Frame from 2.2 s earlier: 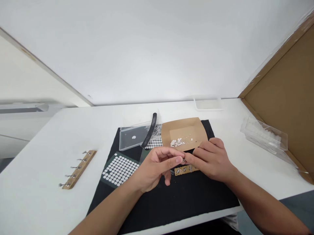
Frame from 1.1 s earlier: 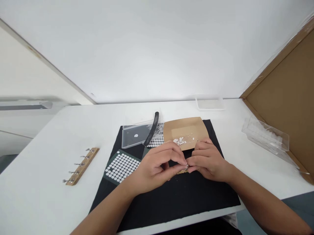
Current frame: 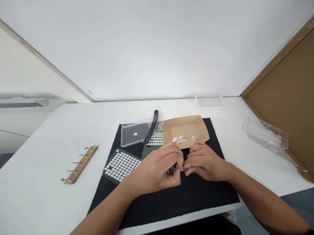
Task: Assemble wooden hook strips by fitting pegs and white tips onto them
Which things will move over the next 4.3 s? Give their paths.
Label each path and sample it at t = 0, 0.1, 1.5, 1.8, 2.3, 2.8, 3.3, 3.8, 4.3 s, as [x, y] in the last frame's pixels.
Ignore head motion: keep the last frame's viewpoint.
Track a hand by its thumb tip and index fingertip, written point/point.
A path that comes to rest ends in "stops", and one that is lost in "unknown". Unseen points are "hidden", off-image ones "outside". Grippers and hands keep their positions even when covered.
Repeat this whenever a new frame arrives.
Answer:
small metal peg: [184, 168] [185, 168] [186, 163] [186, 162] [187, 155] [190, 151] [205, 164] [200, 165] [198, 164]
left hand: [178, 163]/[181, 172] [178, 162]/[181, 171] [183, 163]/[187, 163] [182, 161]/[187, 164] [180, 160]/[186, 159] [176, 145]/[180, 146] [175, 139]/[176, 139] [187, 163]/[186, 154] [189, 172]/[188, 161]
right hand: [184, 175]/[185, 171] [186, 173]/[186, 172] [187, 166]/[186, 171] [188, 164]/[185, 170] [184, 160]/[183, 162] [190, 152]/[188, 154] [203, 164]/[201, 164] [200, 161]/[199, 163] [198, 164]/[197, 164]

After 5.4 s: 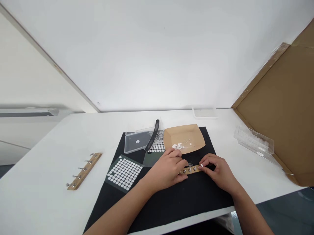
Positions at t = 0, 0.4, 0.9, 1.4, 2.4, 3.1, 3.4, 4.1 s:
small metal peg: [201, 166] [202, 162] [190, 162] [190, 166] [192, 162] [191, 161] [190, 162] [189, 165]
left hand: [187, 176]/[186, 168] [191, 173]/[190, 162] [188, 167]/[190, 164] [188, 169]/[191, 167] [189, 162]/[192, 164] [187, 161]/[191, 162] [186, 162]/[189, 164] [191, 164]/[189, 166]
right hand: [199, 165]/[202, 169] [201, 162]/[200, 163] [190, 163]/[190, 165] [190, 167]/[191, 166] [193, 164]/[192, 165] [191, 163]/[194, 165] [190, 163]/[192, 165] [190, 166]/[188, 170]

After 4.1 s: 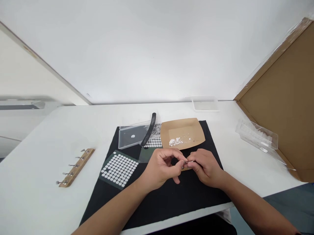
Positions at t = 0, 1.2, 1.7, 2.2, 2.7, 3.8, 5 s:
small metal peg: [193, 165] [193, 165] [193, 165] [193, 165] [193, 165] [193, 165] [196, 171]
small metal peg: [187, 163] [188, 161] [190, 161] [191, 154] [201, 147] [201, 162] [202, 169]
left hand: [189, 163]/[187, 164] [189, 166]/[191, 162] [187, 162]/[190, 163] [173, 140]/[176, 140] [177, 152]/[182, 152] [184, 174]/[184, 163] [185, 159]/[186, 158]
right hand: [188, 164]/[186, 168] [189, 160]/[186, 167] [191, 162]/[187, 161] [194, 156]/[189, 156] [202, 149]/[199, 148] [200, 163]/[198, 162] [198, 174]/[198, 168]

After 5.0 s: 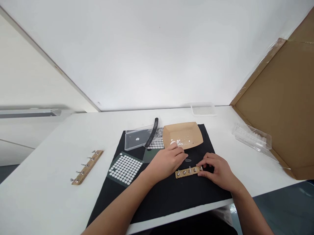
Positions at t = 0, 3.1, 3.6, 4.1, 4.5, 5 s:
clear nail tip: [188, 160] [196, 151] [197, 149] stops
right hand: [198, 173]/[198, 168] [199, 150]/[195, 149] [200, 150]/[196, 149] [201, 149]/[198, 148] [200, 148]/[197, 149] [199, 148]/[196, 150]

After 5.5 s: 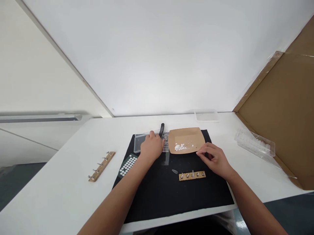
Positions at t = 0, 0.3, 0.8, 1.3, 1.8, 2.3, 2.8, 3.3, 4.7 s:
curved black nail file: [160, 134] [161, 134] [177, 134] [186, 140] [186, 141] [184, 140] [187, 139] [186, 139] [184, 138]
clear nail tip: [198, 153] [196, 156] [191, 145] [188, 145] [189, 143] [186, 142] [190, 139] [190, 138] [184, 142]
left hand: [162, 139]/[157, 140] [158, 138]/[156, 139] [172, 142]/[171, 137] [176, 148]/[179, 143] [180, 148]/[180, 147] [180, 147]/[180, 146] [181, 149]/[183, 144] [181, 150]/[183, 143] [180, 147]/[181, 146]
right hand: [199, 153]/[197, 155] [197, 155]/[198, 157] [192, 146]/[195, 148] [189, 146]/[190, 146] [190, 142]/[190, 144] [188, 143]/[187, 144] [191, 139]/[193, 144] [191, 137]/[194, 143] [186, 136]/[190, 143]

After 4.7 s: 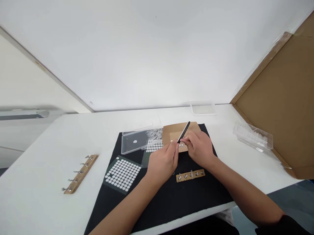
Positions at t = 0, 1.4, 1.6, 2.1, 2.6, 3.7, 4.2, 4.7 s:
curved black nail file: [182, 135] [182, 134] [182, 135] [145, 123] [142, 139] stops
clear nail tip: [182, 140] [182, 136] [179, 143] [186, 147] [185, 152] [186, 160] [181, 159] [181, 170]
left hand: [177, 146]/[178, 144] [177, 146]/[177, 143] [177, 146]/[178, 144] [142, 132]/[142, 137] [159, 138]/[157, 144] [185, 161]/[182, 157] [184, 161]/[175, 149] [173, 154]/[172, 155]
right hand: [184, 133]/[189, 140] [184, 133]/[188, 141] [183, 136]/[188, 145] [187, 147]/[193, 151] [186, 152]/[191, 156] [184, 164]/[193, 171] [179, 164]/[182, 157] [176, 187]/[182, 169]

